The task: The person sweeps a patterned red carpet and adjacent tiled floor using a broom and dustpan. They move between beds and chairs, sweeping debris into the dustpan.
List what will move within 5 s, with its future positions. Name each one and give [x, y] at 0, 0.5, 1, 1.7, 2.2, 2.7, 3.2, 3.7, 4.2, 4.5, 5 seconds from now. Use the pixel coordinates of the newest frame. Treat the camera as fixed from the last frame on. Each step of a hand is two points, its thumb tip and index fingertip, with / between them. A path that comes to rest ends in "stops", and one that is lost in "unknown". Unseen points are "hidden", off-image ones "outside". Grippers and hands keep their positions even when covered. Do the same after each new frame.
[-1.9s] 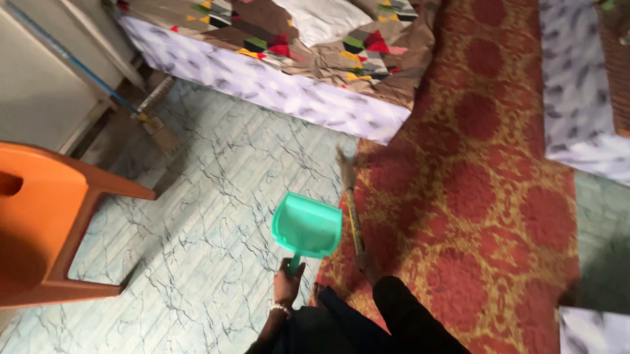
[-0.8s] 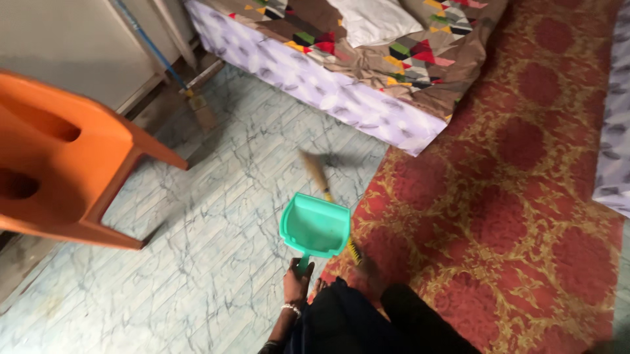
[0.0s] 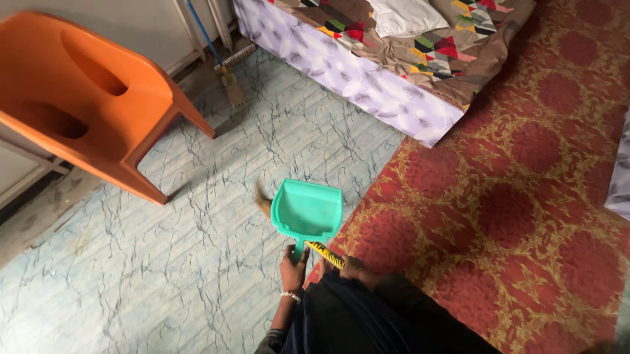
green plastic dustpan: [307, 211] [323, 235] [366, 263] [418, 273] [463, 304] [466, 312] [470, 301] [493, 290] [509, 256] [518, 240] [553, 225]
straw broom with yellow handle: [298, 235] [330, 231] [427, 261] [391, 280] [459, 292] [524, 341] [442, 307] [478, 272] [557, 301] [520, 267] [481, 221]
left hand: [307, 249]/[299, 249] [323, 274]/[313, 273] [355, 301]/[346, 296] [403, 309]/[392, 301] [440, 338]/[431, 329] [445, 345]/[434, 331] [450, 337]/[439, 328] [474, 316]/[459, 310] [486, 278]/[474, 271] [492, 261]/[482, 255] [523, 244]/[514, 238]
right hand: [337, 274]/[338, 258] [363, 289]/[365, 266] [406, 332]/[418, 319] [405, 341]/[409, 323] outside/[460, 347] outside outside/[443, 340] [466, 331]/[477, 313] [509, 322]/[523, 320] [497, 301]/[509, 297] [486, 282]/[496, 270]

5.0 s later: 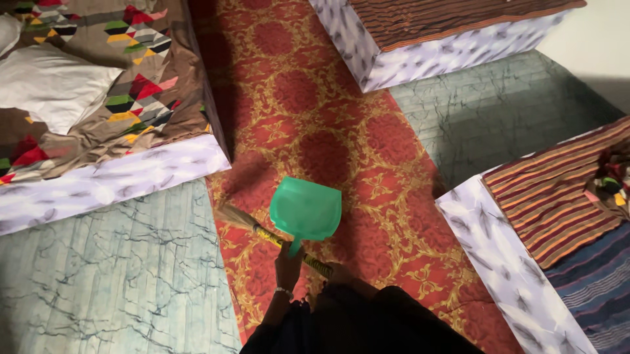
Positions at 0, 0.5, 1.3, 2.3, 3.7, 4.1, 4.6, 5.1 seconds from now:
green plastic dustpan: [305, 210] [298, 213] [293, 216] [299, 184] [315, 152] [293, 163] [301, 155] [322, 135]
straw broom with yellow handle: [276, 239] [340, 210] [277, 235] [362, 159] [361, 133] [345, 147] [287, 182] [343, 130]
left hand: [302, 248]/[295, 245] [295, 248]/[287, 246] [290, 251]/[282, 250] [297, 215]/[290, 216] [313, 179]/[308, 180] [298, 191]/[290, 194] [304, 184]/[297, 186] [322, 158]/[317, 164]
right hand: [319, 283]/[319, 260] [349, 250]/[354, 241] [310, 280]/[308, 259] [356, 201]/[362, 193] [359, 172]/[364, 169] [344, 179]/[347, 177] [331, 205]/[330, 196] [358, 174]/[364, 164]

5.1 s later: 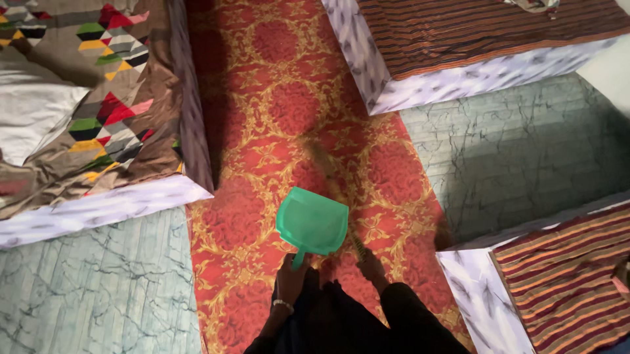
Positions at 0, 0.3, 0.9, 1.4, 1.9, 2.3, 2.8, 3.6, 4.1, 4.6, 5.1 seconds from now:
green plastic dustpan: [311, 223] [321, 209] [322, 188] [333, 169] [315, 145] [312, 130] [323, 128] [308, 130] [326, 120] [325, 112] [326, 99]
straw broom with yellow handle: [340, 201] [380, 182] [308, 208] [316, 175] [375, 138] [308, 162] [330, 137] [309, 148] [322, 130] [366, 98] [302, 134]
left hand: [308, 258]/[301, 261] [314, 243]/[307, 243] [316, 220]/[309, 219] [326, 199]/[322, 199] [312, 174]/[304, 176] [310, 159]/[303, 160] [319, 156]/[312, 157] [307, 159]/[299, 159] [321, 149]/[315, 150] [325, 138]/[318, 139] [331, 133]/[330, 125]
right hand: [353, 260]/[361, 245] [371, 230]/[382, 223] [329, 247]/[336, 233] [357, 228]/[350, 206] [371, 180]/[377, 176] [333, 189]/[335, 182] [363, 181]/[363, 165] [326, 181]/[329, 166] [363, 169]/[359, 152] [367, 135]/[372, 127] [339, 154]/[336, 150]

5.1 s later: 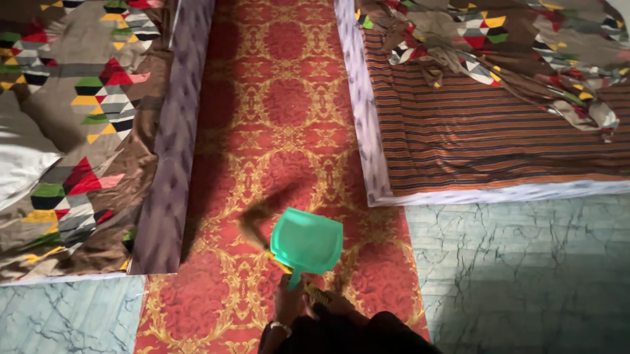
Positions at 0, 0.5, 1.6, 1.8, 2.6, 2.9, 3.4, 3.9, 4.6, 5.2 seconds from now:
green plastic dustpan: [306, 242] [300, 250] [332, 301] [343, 299] [335, 245] [332, 240] [332, 224] [326, 222] [336, 196] [321, 171]
straw broom with yellow handle: [279, 263] [318, 214] [305, 306] [316, 280] [372, 209] [321, 239] [329, 197] [370, 187] [303, 214] [372, 166]
left hand: [302, 288]/[303, 278] [301, 288]/[292, 287] [343, 345]/[334, 345] [352, 344]/[344, 342] [344, 281]/[334, 282] [344, 275]/[334, 277] [341, 258]/[332, 260] [335, 256]/[326, 258] [342, 229]/[335, 225] [321, 200]/[314, 201]
right hand: [315, 299]/[316, 289] [350, 277]/[345, 254] [358, 336]/[350, 313] [367, 329]/[362, 305] [376, 257]/[378, 241] [362, 271]/[357, 252] [372, 244]/[367, 228] [372, 227]/[373, 228] [354, 249]/[341, 229] [367, 204]/[372, 196]

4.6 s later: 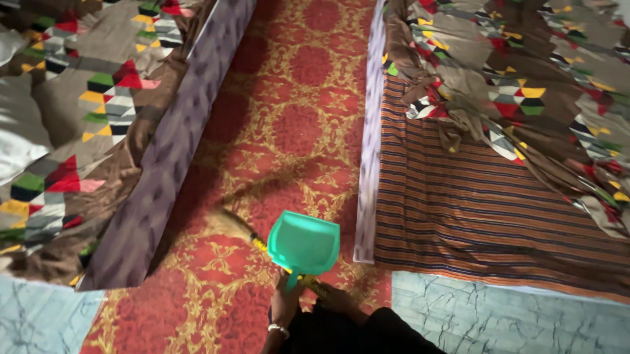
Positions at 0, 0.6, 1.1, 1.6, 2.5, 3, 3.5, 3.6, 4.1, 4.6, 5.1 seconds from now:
green plastic dustpan: [303, 244] [295, 213] [284, 207] [290, 203] [297, 192] [301, 187] [286, 199] [290, 210] [295, 235] [292, 295] [283, 332]
straw broom with yellow handle: [270, 253] [355, 212] [266, 221] [294, 194] [266, 212] [335, 175] [335, 181] [313, 194] [285, 235] [334, 219] [294, 319]
left hand: [301, 283]/[296, 276] [288, 245]/[281, 243] [273, 238]/[267, 237] [280, 232]/[274, 231] [281, 224]/[277, 220] [293, 217]/[285, 216] [289, 230]/[280, 231] [294, 241]/[284, 243] [305, 267]/[293, 269] [317, 325]/[310, 332] outside
right hand: [315, 302]/[306, 278] [342, 253]/[349, 244] [295, 257]/[297, 248] [316, 252]/[309, 232] [285, 251]/[286, 236] [339, 224]/[348, 214] [342, 213]/[348, 204] [332, 225]/[335, 213] [338, 264]/[332, 246] [353, 267]/[357, 254] [343, 326]/[338, 309]

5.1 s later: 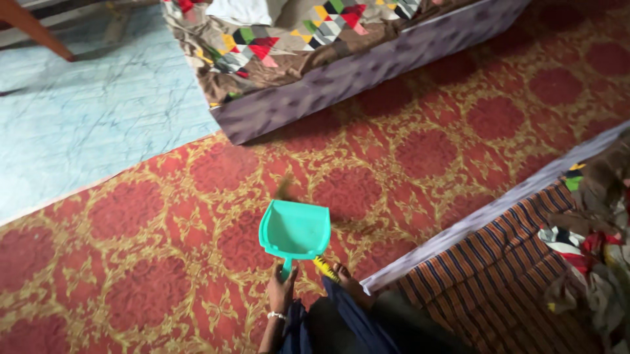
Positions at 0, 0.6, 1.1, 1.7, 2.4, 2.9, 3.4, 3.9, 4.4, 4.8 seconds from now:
green plastic dustpan: [294, 231] [255, 256] [245, 315] [212, 294] [171, 292] [139, 268] [131, 259] [133, 260] [122, 233] [108, 211]
straw broom with yellow handle: [305, 238] [274, 243] [298, 251] [193, 328] [240, 210] [158, 298] [161, 216] [179, 204] [139, 250] [123, 196]
left hand: [296, 268]/[285, 266] [267, 298]/[260, 299] outside/[253, 353] [232, 331]/[222, 333] [193, 324]/[185, 332] [163, 300]/[160, 306] [151, 289]/[150, 293] [155, 286]/[148, 294] [144, 258]/[137, 268] [129, 241]/[121, 247]
right hand: [330, 278]/[337, 266] [324, 283]/[330, 266] [313, 296]/[317, 283] [275, 328]/[260, 307] [255, 251]/[262, 240] [222, 290]/[205, 275] [215, 244]/[212, 222] [212, 241]/[211, 219] [191, 259]/[182, 238] [191, 207]/[173, 192]

